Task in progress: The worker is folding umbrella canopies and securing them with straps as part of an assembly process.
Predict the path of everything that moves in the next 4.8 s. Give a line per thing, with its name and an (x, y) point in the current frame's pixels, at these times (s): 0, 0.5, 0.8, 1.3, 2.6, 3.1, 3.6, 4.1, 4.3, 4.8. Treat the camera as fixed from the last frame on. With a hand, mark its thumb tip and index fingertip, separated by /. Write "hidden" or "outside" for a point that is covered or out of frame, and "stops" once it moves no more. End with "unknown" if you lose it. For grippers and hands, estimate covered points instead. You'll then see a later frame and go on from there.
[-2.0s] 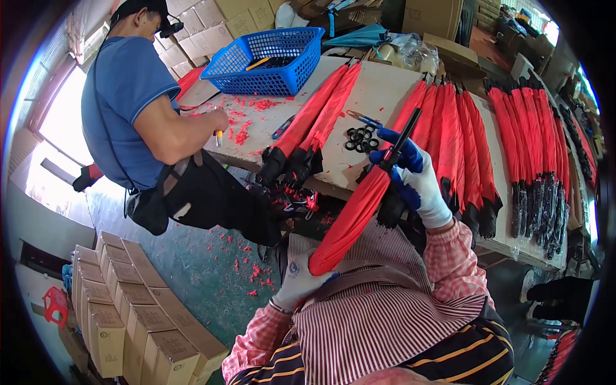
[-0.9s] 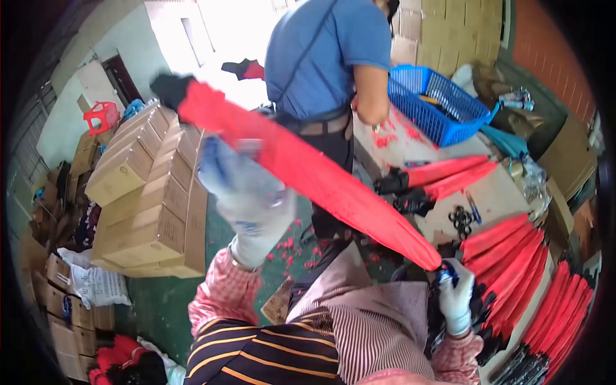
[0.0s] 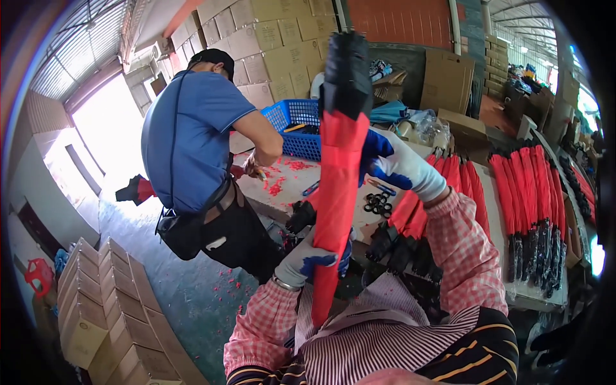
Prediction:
red and black umbrella: (337, 183) (337, 199) (355, 190) (314, 165) (58, 81) hidden hidden hidden hidden hidden
left hand: (337, 264)/(344, 237) (351, 242)/(328, 222) (354, 247)/(340, 233) (290, 97)/(279, 85) (166, 53)/(200, 74) unknown
right hand: (359, 172)/(342, 146) (343, 186)/(351, 188) (284, 208)/(287, 202) (358, 273)/(353, 262) (330, 242)/(319, 250) (278, 319)/(283, 320) (246, 327)/(246, 322) (240, 286)/(235, 278) (205, 293)/(200, 282) (182, 315)/(190, 308)

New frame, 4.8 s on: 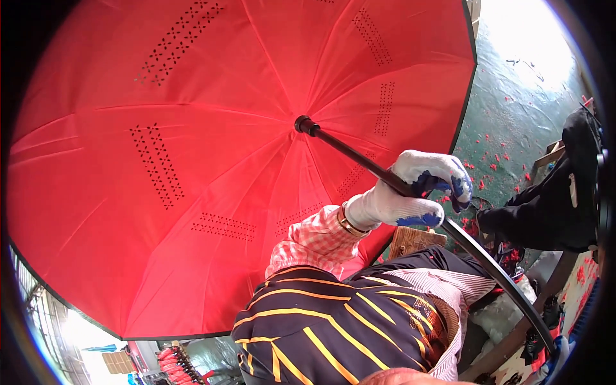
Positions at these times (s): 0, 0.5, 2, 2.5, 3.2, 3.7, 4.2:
red and black umbrella: (279, 135) (275, 59) hidden hidden hidden hidden hidden
left hand: (441, 225)/(460, 199) (501, 206)/(520, 178) unknown
right hand: (536, 284)/(535, 262) (517, 350)/(523, 339) outside outside/(487, 382) unknown

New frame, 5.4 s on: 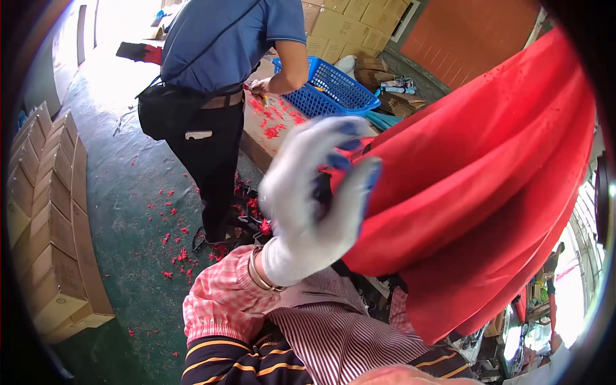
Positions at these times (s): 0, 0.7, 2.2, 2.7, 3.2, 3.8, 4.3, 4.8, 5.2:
red and black umbrella: (481, 183) (354, 133) (281, 102) (284, 112) (327, 139) (336, 155) (369, 186) (336, 171) (313, 138)
left hand: (410, 229)/(420, 208) (366, 176)/(377, 150) (300, 133)/(294, 115) (268, 114)/(260, 91) (267, 105)/(272, 95) (302, 142)/(293, 109) (443, 150)/(441, 127) (327, 149)/(333, 130) (344, 178)/(358, 155)
right hand: (455, 224)/(444, 216) (462, 269)/(460, 254) (362, 267)/(368, 244) (411, 213)/(409, 198) (368, 231)/(387, 202) (354, 234)/(361, 225) (348, 271)/(339, 255) (352, 249)/(355, 232) (347, 259)/(345, 234)

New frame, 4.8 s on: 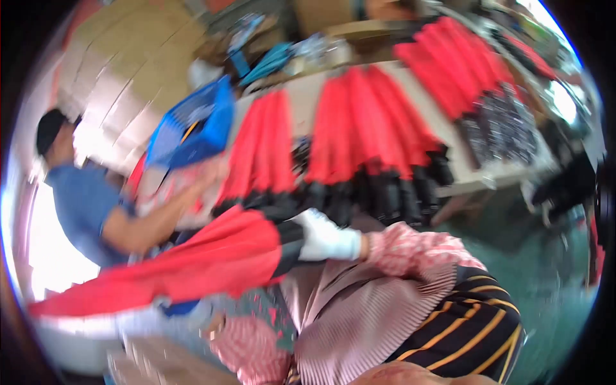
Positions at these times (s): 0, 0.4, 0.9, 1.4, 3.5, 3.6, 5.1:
red and black umbrella: (188, 269) (158, 280) (162, 267) (162, 272) (210, 305) (209, 303) (352, 124)
left hand: (155, 291)/(146, 269) (173, 306)/(160, 278) (198, 315)/(188, 283) (225, 321)/(210, 296) (238, 319)/(225, 299) (239, 317)/(226, 297) (278, 261)/(274, 249)
right hand: (295, 261)/(284, 243) (288, 289)/(265, 273) (287, 302)/(260, 281) (324, 285)/(308, 287) (275, 276)/(259, 268) (274, 274)/(259, 265) (343, 154)/(357, 126)

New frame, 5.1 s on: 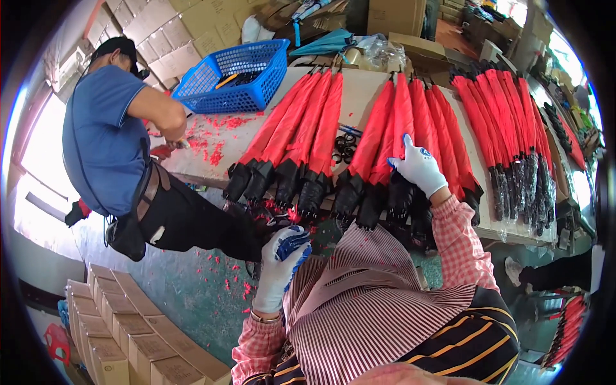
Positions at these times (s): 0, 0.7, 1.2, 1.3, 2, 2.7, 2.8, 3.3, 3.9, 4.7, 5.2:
red and black umbrella: (324, 140) (314, 129) (303, 121) (296, 125) (245, 244) (282, 259) (286, 260) (299, 254) (292, 264) (294, 254) (275, 286)
small black plastic ring cap: hidden hidden hidden hidden (316, 154) (298, 162) (305, 160) (323, 186) (316, 199) (317, 196) (284, 221)
left hand: (302, 254)/(300, 239) (263, 266)/(261, 257) (238, 270)/(232, 259) (229, 262)/(216, 248) (256, 275)/(247, 258) (293, 286)/(281, 273) (297, 286)/(287, 275) (311, 286)/(299, 273) (301, 293)/(307, 273) (304, 278)/(293, 267) (289, 317)/(309, 304)
right hand: (394, 163)/(414, 140) (300, 156)/(323, 129) (304, 146)/(304, 134) (287, 160)/(288, 139) (321, 166)/(319, 159) (300, 169)/(295, 163) (312, 165)/(305, 161) (329, 171)/(324, 163) (318, 221)/(314, 201) (316, 216)/(313, 210) (304, 242)/(288, 233)

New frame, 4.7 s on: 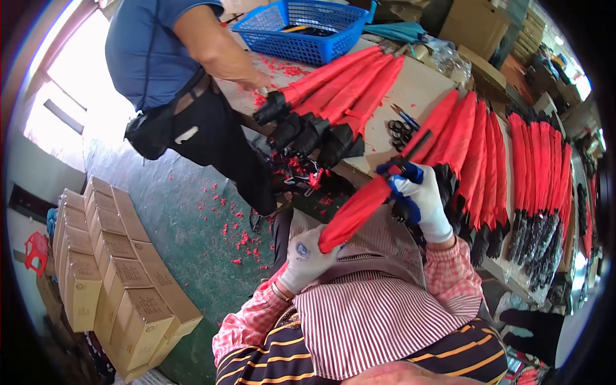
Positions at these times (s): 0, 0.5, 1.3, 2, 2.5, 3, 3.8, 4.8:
red and black umbrella: (345, 223) (334, 253) (350, 232) (361, 236) (363, 233) (369, 237) (381, 236) (441, 242)
small black plastic ring cap: (394, 171) (400, 185) (407, 171) (415, 181) (419, 179) (426, 187) (437, 192) (486, 189)
left hand: (343, 251)/(334, 236) (327, 290)/(344, 280) (345, 261)/(331, 236) (356, 263)/(342, 241) (365, 261)/(350, 240) (364, 266)/(347, 243) (368, 270)/(340, 242) (413, 277)/(415, 265)
right hand: (387, 191)/(384, 184) (419, 215)/(394, 200) (409, 191)/(395, 169) (410, 197)/(417, 146) (410, 194)/(421, 146) (420, 212)/(421, 159) (434, 208)/(434, 162) (494, 209)/(482, 160)

